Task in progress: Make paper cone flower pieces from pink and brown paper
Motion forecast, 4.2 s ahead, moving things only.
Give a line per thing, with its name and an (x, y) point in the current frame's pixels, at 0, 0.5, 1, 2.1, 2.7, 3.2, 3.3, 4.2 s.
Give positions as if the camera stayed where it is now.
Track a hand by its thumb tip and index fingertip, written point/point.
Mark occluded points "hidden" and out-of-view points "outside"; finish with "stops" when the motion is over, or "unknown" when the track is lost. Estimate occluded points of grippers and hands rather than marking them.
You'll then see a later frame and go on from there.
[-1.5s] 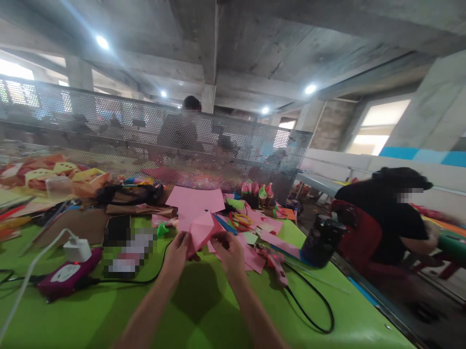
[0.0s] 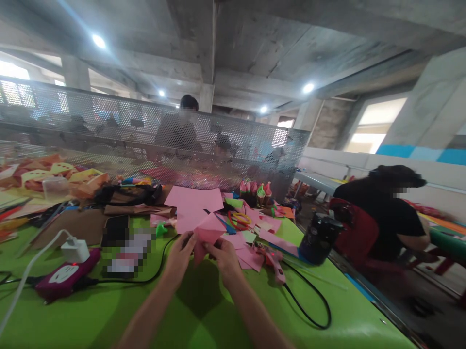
folded pink paper piece: (207, 234) (205, 234) (201, 232) (208, 234) (209, 232) (199, 231) (203, 233) (213, 244)
left hand: (199, 235)/(200, 238) (198, 236)/(196, 242) (195, 235)/(193, 238) (202, 238)/(201, 245) (201, 238)/(202, 243) (192, 231)/(193, 239) (193, 232)/(194, 240) (195, 245)/(203, 238)
right hand: (203, 244)/(204, 244) (202, 242)/(205, 248) (204, 242)/(206, 244) (206, 240)/(211, 246) (207, 241)/(211, 245) (208, 243)/(211, 240) (222, 232)/(221, 230) (214, 239)/(212, 241)

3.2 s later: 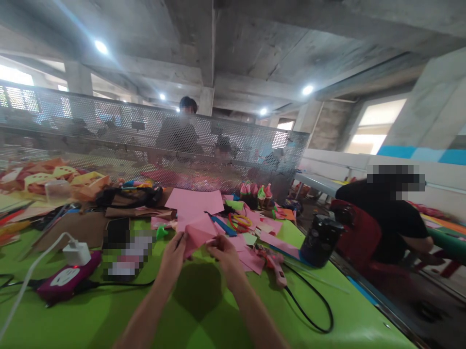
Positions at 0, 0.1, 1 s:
folded pink paper piece: (199, 234) (204, 235) (213, 247)
left hand: (192, 233)/(194, 241) (193, 235)/(194, 242) (196, 247)/(203, 240)
right hand: (208, 245)/(211, 242) (222, 234)/(221, 232) (214, 242)/(213, 244)

